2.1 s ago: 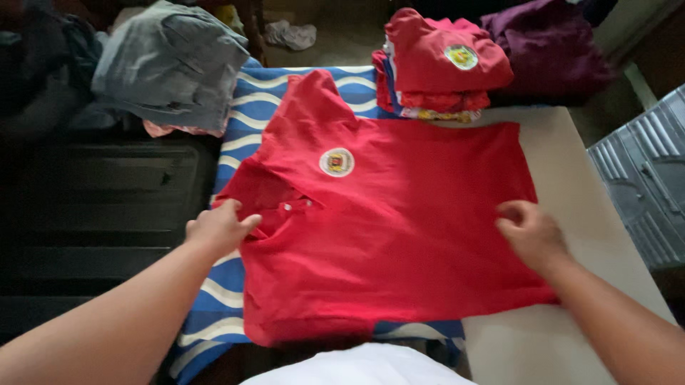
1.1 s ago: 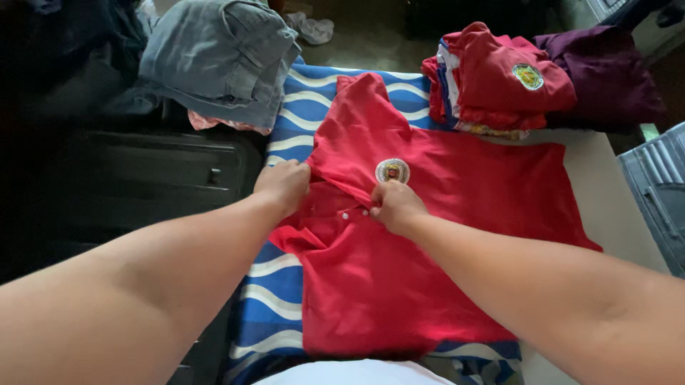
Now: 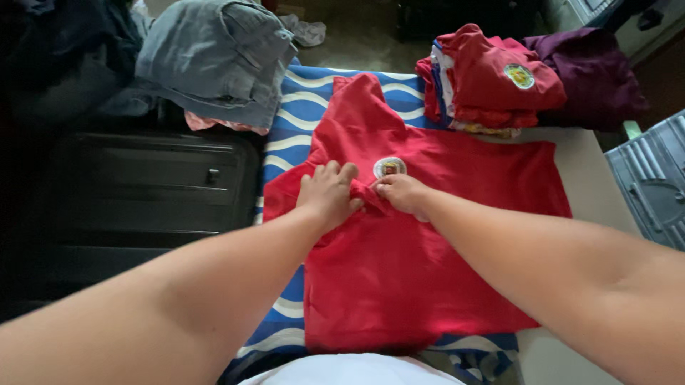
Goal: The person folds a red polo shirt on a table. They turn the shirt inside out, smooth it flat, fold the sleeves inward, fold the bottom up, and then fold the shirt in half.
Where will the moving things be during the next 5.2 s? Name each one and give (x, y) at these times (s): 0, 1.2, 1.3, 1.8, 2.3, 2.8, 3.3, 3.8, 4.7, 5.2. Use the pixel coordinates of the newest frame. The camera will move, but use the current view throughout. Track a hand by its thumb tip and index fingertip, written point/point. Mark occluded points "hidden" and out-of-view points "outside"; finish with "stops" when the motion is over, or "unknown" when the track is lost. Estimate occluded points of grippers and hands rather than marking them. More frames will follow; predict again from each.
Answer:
left hand: (359, 203)/(351, 176) (366, 212)/(359, 209) stops
right hand: (377, 187)/(370, 190) (373, 202)/(368, 197) (374, 205)/(368, 198) (373, 205)/(371, 201) (373, 201)/(370, 200) (375, 209)/(366, 205) (377, 222)/(368, 218) (376, 213)/(368, 211) (369, 208)/(366, 210) (366, 207)/(366, 212)

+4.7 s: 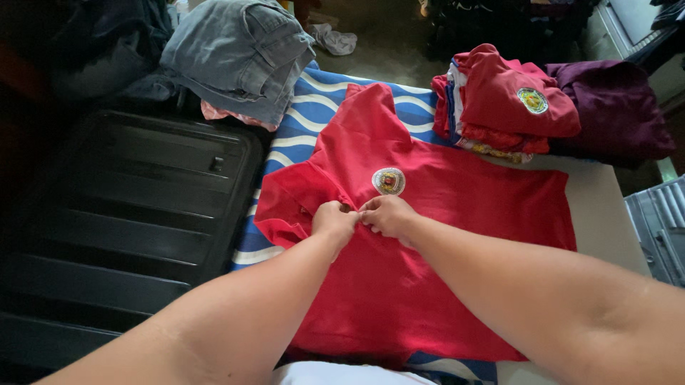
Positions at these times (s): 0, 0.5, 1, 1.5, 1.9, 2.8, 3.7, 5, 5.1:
left hand: (358, 213)/(352, 215) (354, 215)/(348, 216) (350, 218)/(347, 219) (325, 214)/(329, 213) (335, 216)/(333, 218) (333, 216)/(326, 215) (335, 207)/(338, 215) (336, 209)/(334, 209) (336, 209)/(334, 207)
right hand: (360, 216)/(358, 217) (358, 214)/(358, 219) (359, 214)/(359, 221) (355, 224)/(361, 209) (346, 202)/(347, 200) (349, 205)/(348, 201) (348, 209)/(344, 205) stops

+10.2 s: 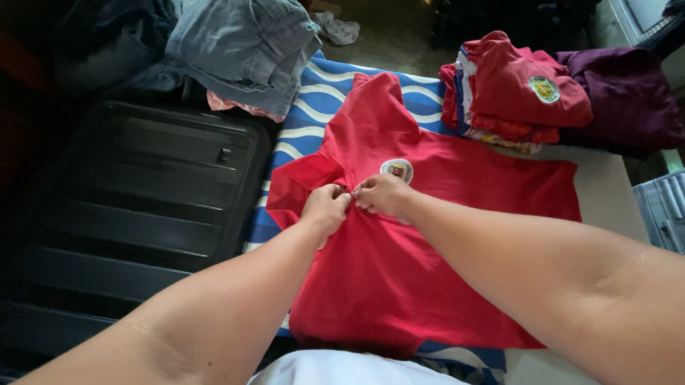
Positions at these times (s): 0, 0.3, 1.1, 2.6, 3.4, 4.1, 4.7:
left hand: (348, 196)/(348, 196) (349, 195)/(351, 196) (316, 235)/(312, 207) (296, 209)/(294, 211) (300, 234)/(285, 225) (305, 232)/(287, 213) (283, 217)/(269, 194)
right hand: (357, 193)/(355, 196) (357, 194)/(354, 195) (393, 262)/(377, 230) (422, 315)/(419, 268) (435, 321)/(430, 273) (572, 323)/(597, 329) (584, 334)/(588, 344)

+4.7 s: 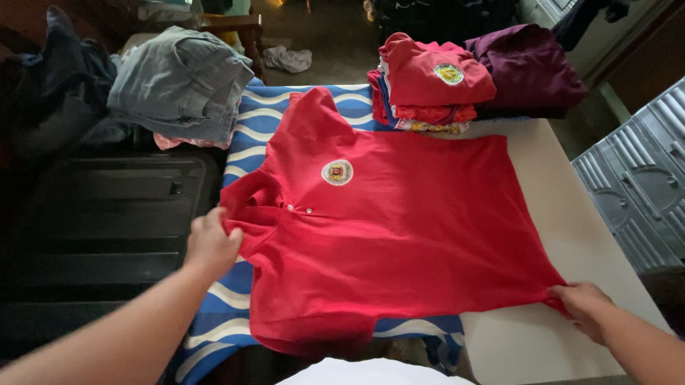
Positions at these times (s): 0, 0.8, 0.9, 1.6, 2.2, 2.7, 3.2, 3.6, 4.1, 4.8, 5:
left hand: (239, 229)/(223, 212) (272, 329)/(272, 331) (265, 319)/(270, 322) (266, 312)/(271, 321) (268, 324)/(278, 328) (271, 355)/(265, 372) (232, 223)/(227, 233) (250, 218)/(237, 213) (252, 183)/(229, 194) (244, 168)/(240, 158) (259, 179)/(245, 187)
right hand: (551, 289)/(559, 298) (549, 271)/(559, 271) (548, 270)/(559, 269) (578, 301)/(570, 294) (572, 286)/(568, 296) (584, 284)/(578, 293) (578, 279)/(583, 286) (577, 278)/(583, 284) (576, 285)/(578, 291) stops

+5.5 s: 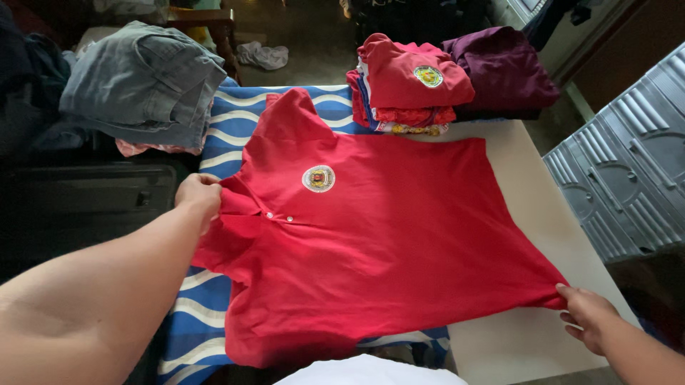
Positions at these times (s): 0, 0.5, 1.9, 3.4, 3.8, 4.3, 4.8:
red polo shirt: (368, 230) (369, 231) (372, 233) (369, 208) stops
left hand: (218, 187)/(222, 185) (210, 251)/(210, 261) (212, 360)/(214, 377) (220, 188)/(242, 204) (255, 271)/(232, 269) (236, 261)/(229, 266) (243, 206)/(226, 186)
right hand: (559, 287)/(558, 293) (553, 289)/(553, 298) (563, 291)/(564, 307) (522, 223)/(520, 228) (519, 268)/(527, 266) (531, 262)/(531, 258) (501, 229)/(508, 214)

